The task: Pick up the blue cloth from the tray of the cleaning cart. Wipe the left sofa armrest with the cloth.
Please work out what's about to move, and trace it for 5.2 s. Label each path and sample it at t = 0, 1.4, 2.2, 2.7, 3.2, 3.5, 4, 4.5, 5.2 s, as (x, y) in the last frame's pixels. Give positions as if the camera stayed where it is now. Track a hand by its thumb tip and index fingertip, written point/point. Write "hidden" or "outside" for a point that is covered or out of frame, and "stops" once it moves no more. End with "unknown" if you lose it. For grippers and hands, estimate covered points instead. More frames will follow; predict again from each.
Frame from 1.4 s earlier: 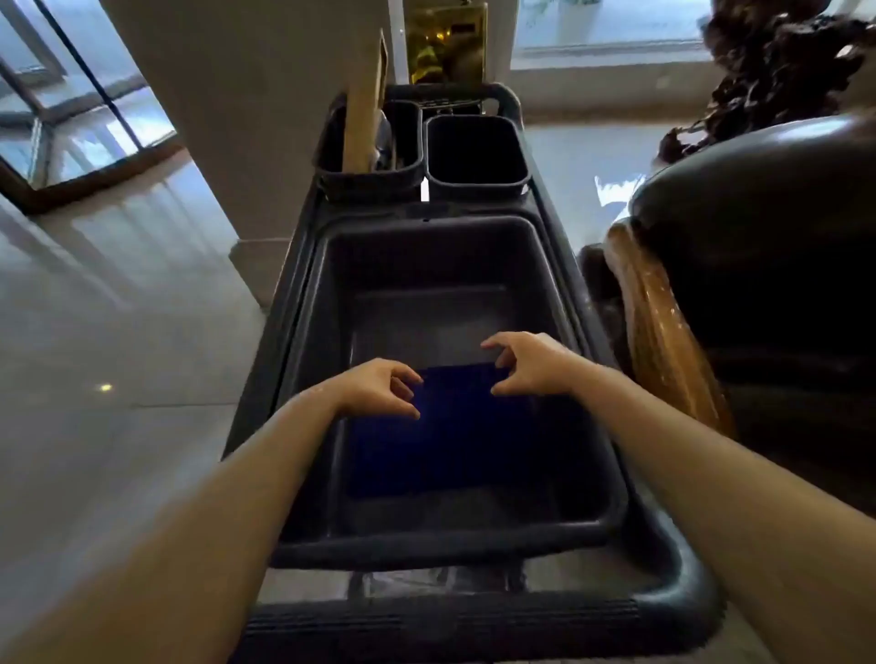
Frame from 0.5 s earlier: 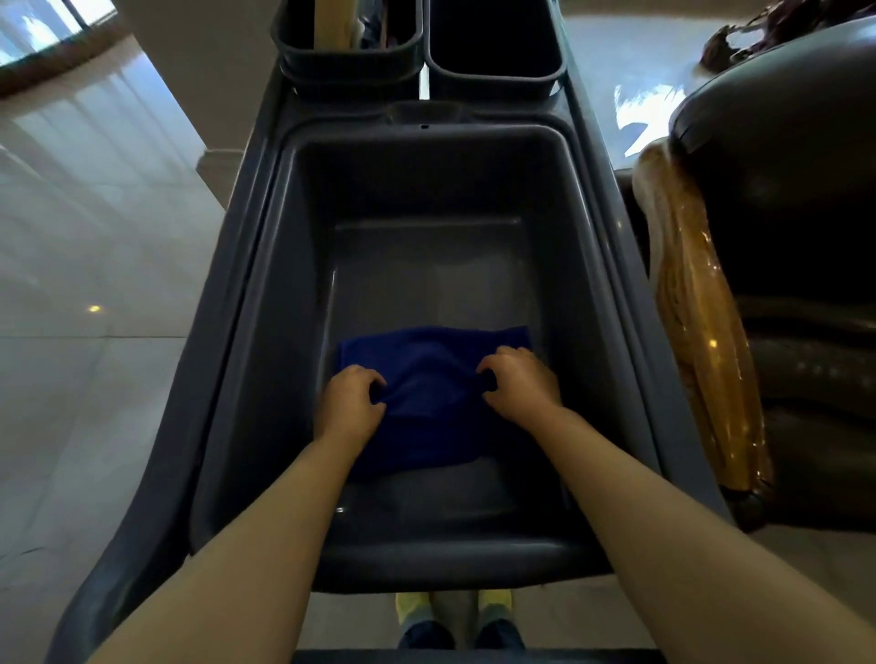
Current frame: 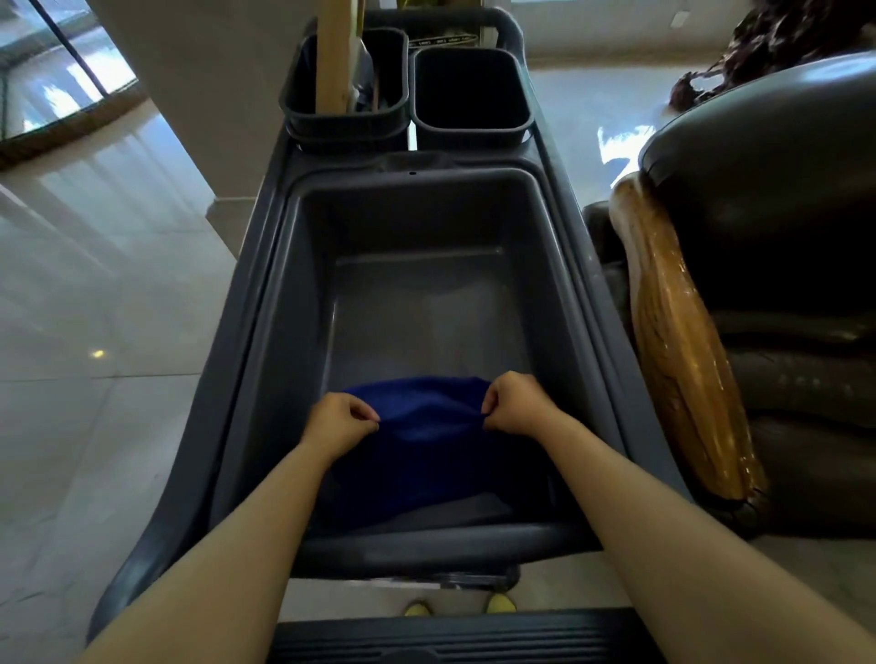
blue cloth: (426, 441) outside (873, 406) (763, 370) (733, 373) (720, 372) (699, 315) (669, 258) (660, 269)
left hand: (374, 424)/(378, 422) outside (784, 384)/(808, 380) (703, 358)/(719, 354) (708, 362)/(695, 334) (702, 368)/(687, 341) (685, 310)/(663, 289) (660, 247)/(644, 228) (640, 252)/(620, 245)
right hand: (486, 426)/(483, 419) outside outside (786, 365)/(794, 358) (747, 365)/(751, 342) (721, 370)/(735, 344) (705, 307)/(717, 287) (669, 247)/(686, 227) (667, 249)/(665, 232)

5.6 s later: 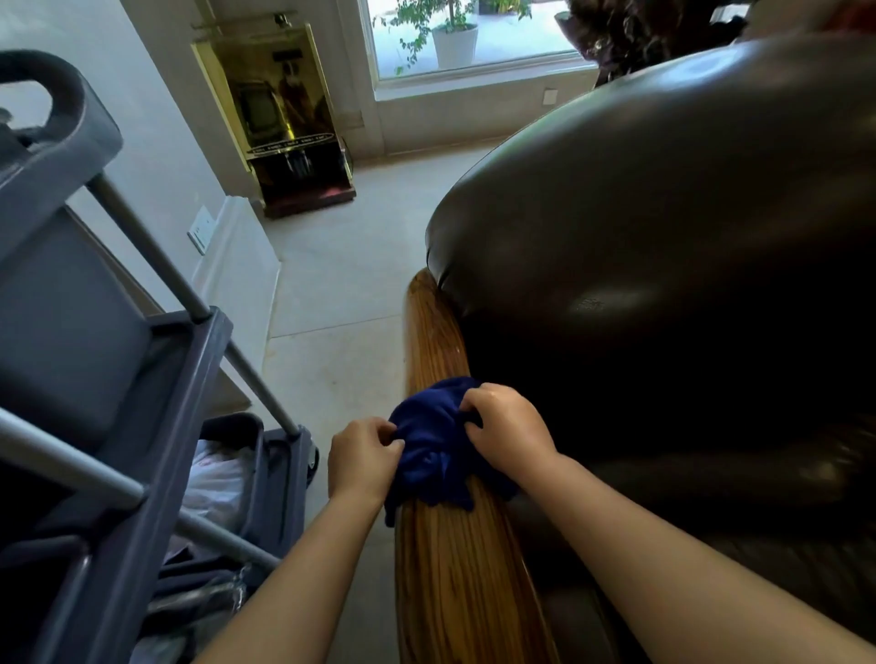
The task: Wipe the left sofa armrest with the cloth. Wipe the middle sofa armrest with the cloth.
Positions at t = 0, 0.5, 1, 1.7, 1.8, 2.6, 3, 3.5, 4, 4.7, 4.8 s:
blue cloth: (438, 444) (447, 430) (684, 268) hidden hidden hidden hidden hidden outside outside outside
left hand: (396, 435)/(399, 424) (380, 395)/(387, 391) (489, 231)/(514, 217) unknown
right hand: (463, 415)/(456, 405) (491, 378)/(490, 373) (804, 128)/(816, 101) unknown

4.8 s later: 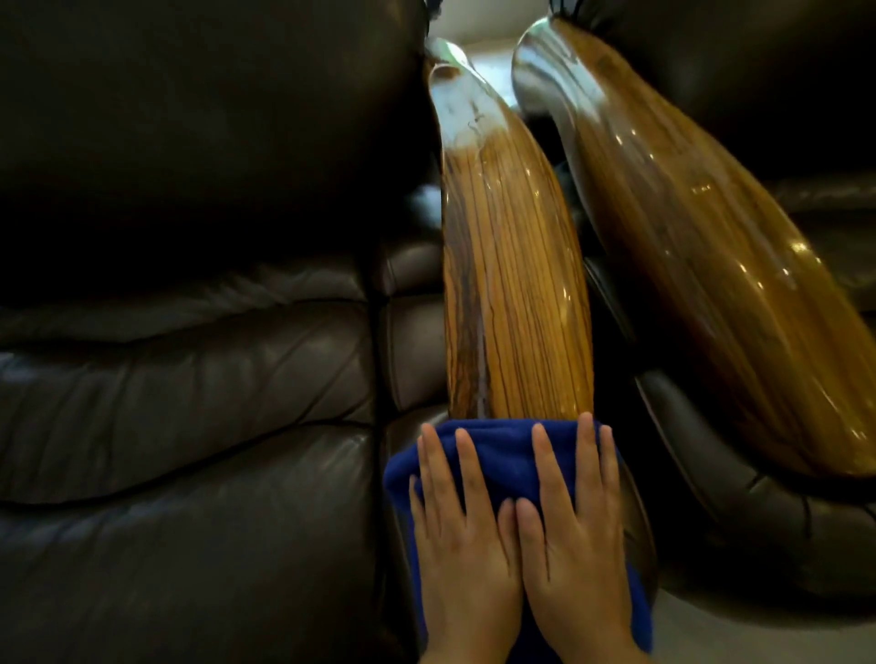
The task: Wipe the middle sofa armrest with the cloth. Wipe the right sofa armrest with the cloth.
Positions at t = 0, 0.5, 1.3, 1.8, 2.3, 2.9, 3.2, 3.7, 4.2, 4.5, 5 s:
blue cloth: (513, 534) (507, 460) (510, 319) (503, 221) (484, 147) (485, 157) (484, 141) (488, 136) outside outside hidden
left hand: (512, 502)/(452, 426) (493, 419)/(463, 372) (495, 260)/(457, 209) (486, 177)/(447, 138) (467, 114)/(434, 75) (458, 91)/(432, 64) (450, 67)/(414, 22) (456, 79)/(457, 84) outside outside unknown
right hand: (522, 489)/(541, 419) (527, 429)/(552, 386) (517, 261)/(544, 216) (502, 186)/(521, 143) (482, 113)/(499, 69) (476, 83)/(486, 64) (487, 64)/(506, 47) (507, 101)/(501, 98) outside outside unknown

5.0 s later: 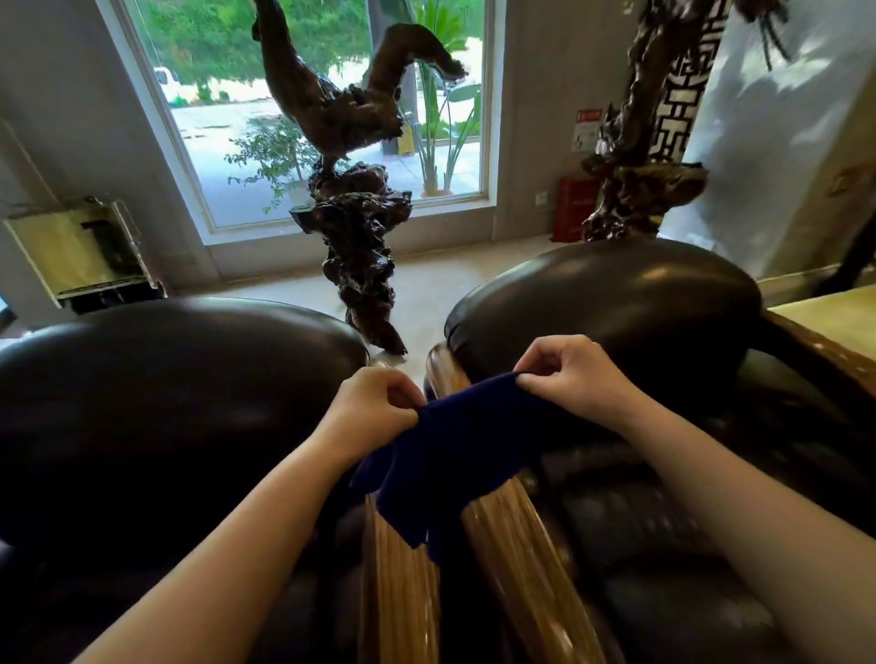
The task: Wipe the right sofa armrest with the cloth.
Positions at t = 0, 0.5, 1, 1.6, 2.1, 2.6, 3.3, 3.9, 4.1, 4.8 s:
blue cloth: (452, 449) (588, 604) outside outside outside (531, 593) (485, 484) (468, 437) (465, 434) (459, 445)
left hand: (408, 418)/(427, 410) (517, 561)/(540, 547) outside/(621, 657) (533, 615)/(541, 608) (548, 632)/(514, 607) (508, 555)/(478, 536) (470, 454)/(450, 438) (454, 414)/(440, 400) (448, 404)/(434, 393) (448, 445)/(440, 438)
right hand: (513, 380)/(515, 380) (662, 507)/(676, 512) (692, 630)/(696, 629) (596, 603)/(596, 601) (566, 627)/(585, 584) (519, 548)/(542, 512) (479, 454)/(499, 428) (465, 410)/(485, 390) (461, 400)/(479, 378) (468, 419)/(464, 414)

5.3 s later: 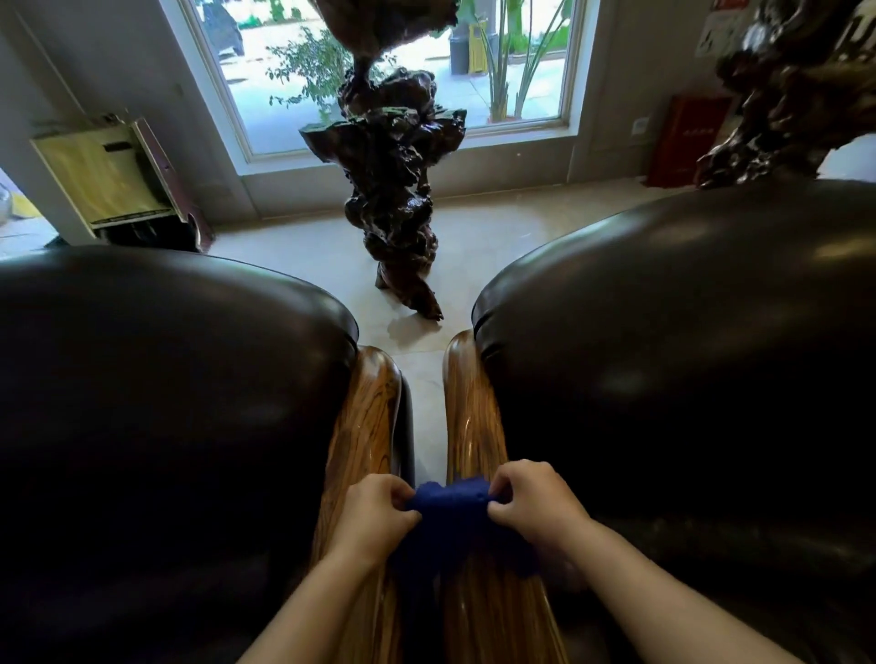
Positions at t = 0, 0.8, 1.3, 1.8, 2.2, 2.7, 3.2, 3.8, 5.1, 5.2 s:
blue cloth: (454, 527) hidden hidden hidden hidden hidden hidden outside outside outside

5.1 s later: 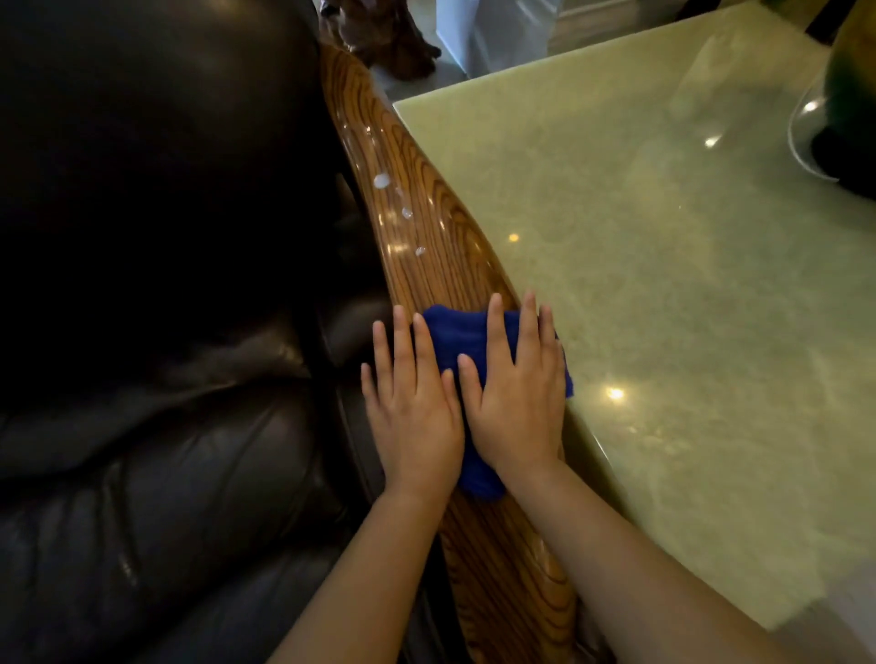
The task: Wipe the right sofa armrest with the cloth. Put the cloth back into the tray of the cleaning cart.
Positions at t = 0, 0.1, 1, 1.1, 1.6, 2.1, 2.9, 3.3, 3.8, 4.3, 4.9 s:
blue cloth: (469, 390) (466, 373) (384, 168) (373, 148) (377, 128) (389, 157) hidden hidden hidden hidden hidden
left hand: (445, 370)/(412, 318) (438, 351)/(404, 302) (359, 145)/(320, 113) (351, 127)/(313, 97) (355, 110)/(331, 68) (351, 131)/(358, 128) unknown
right hand: (467, 353)/(501, 299) (460, 334)/(493, 282) (371, 133)/(398, 95) (359, 112)/(386, 77) (375, 88)/(385, 50) (404, 137)/(402, 133) unknown

